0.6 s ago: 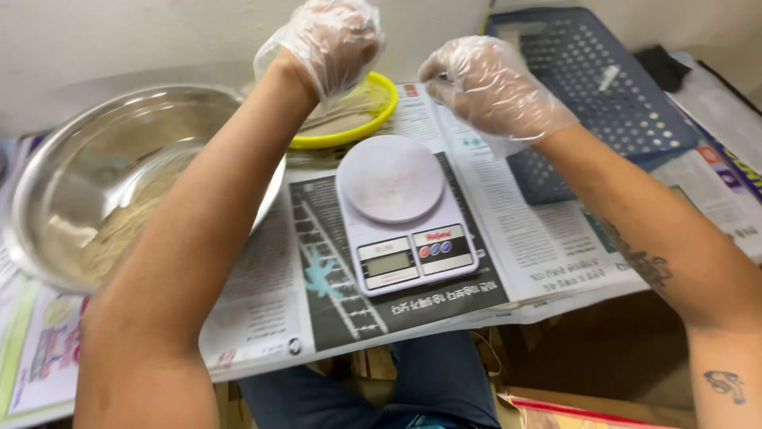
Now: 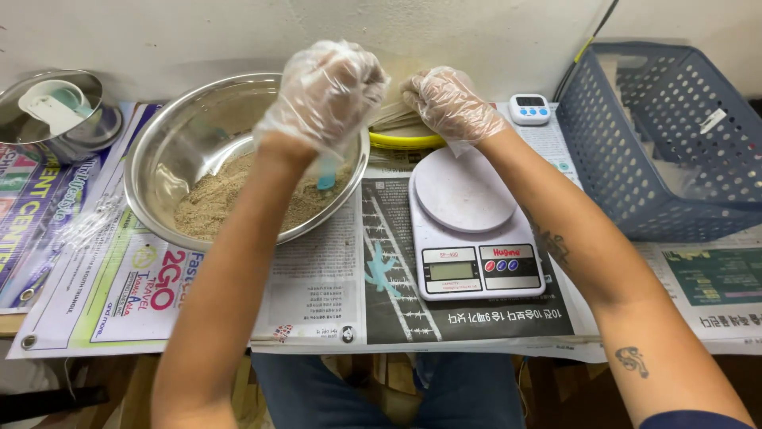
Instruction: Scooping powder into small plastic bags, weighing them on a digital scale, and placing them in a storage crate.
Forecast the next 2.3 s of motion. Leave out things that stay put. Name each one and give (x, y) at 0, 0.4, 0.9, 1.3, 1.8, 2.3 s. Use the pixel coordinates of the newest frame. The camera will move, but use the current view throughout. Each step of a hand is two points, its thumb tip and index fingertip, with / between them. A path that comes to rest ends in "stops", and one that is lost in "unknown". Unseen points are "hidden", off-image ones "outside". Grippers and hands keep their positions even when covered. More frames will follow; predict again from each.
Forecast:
small clear plastic bag: hidden hidden (404, 84) (428, 87) (440, 112) (430, 143)
left hand: (379, 87)/(374, 92) (452, 156)/(460, 145) (437, 157)/(439, 140) (441, 148)/(442, 132) (443, 128)/(424, 108) (446, 136)/(435, 133)
right hand: (403, 94)/(404, 95) (404, 104)/(411, 106) (410, 80)/(420, 76) (446, 81)/(447, 69) (435, 116)/(433, 119) (426, 150)/(434, 141)

